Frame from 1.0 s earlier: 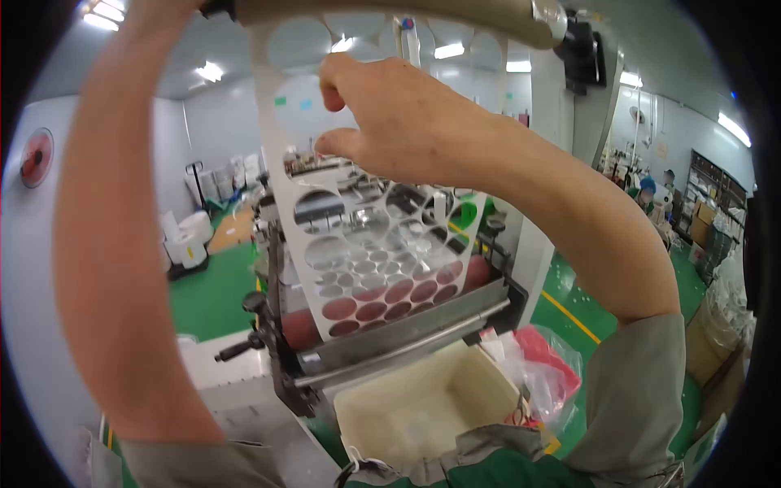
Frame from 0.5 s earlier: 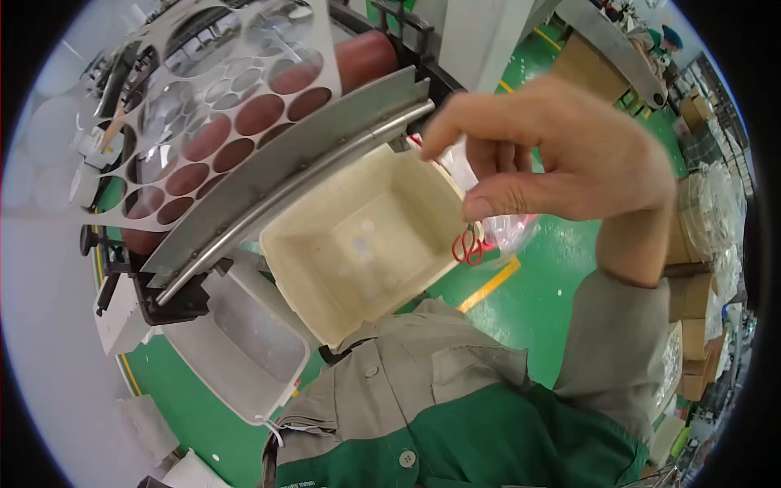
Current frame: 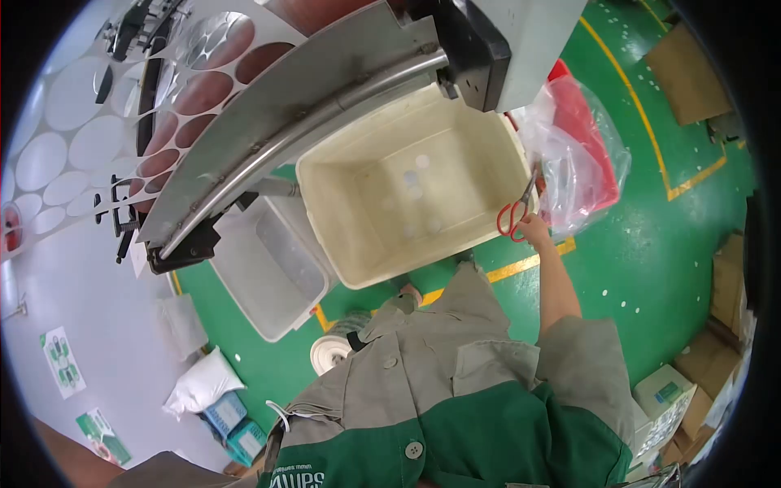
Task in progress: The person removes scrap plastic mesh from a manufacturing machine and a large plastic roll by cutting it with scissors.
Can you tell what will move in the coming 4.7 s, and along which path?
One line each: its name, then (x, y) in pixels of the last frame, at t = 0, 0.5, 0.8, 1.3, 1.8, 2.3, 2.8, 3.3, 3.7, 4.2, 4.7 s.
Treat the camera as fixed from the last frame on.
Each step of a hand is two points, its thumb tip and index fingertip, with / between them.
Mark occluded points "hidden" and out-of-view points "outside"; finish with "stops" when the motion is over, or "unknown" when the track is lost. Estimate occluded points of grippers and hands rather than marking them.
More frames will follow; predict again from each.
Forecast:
red-handled scissors: (517, 210) (520, 208) (519, 225) (478, 332) (390, 354) (316, 365) (315, 389) (259, 360) (197, 317) (166, 278) (140, 214)
left hand: (172, 361)/(152, 318) (204, 354)/(193, 307) (209, 432)/(190, 405) (291, 472)/(279, 465) (397, 461)/(403, 460) (336, 449)/(340, 445) (293, 434)/(295, 435) (223, 388)/(226, 385) (208, 367)/(212, 367) (150, 278)/(153, 278) (149, 237)/(152, 236)
right hand: (518, 222)/(523, 221) (507, 217)/(529, 214) (511, 223)/(515, 232) (483, 339)/(486, 342) (405, 358)/(412, 352) (326, 373)/(330, 365) (323, 402)/(328, 395) (263, 371)/(268, 364) (200, 327)/(202, 317) (165, 287)/(171, 281) (139, 224)/(145, 217)

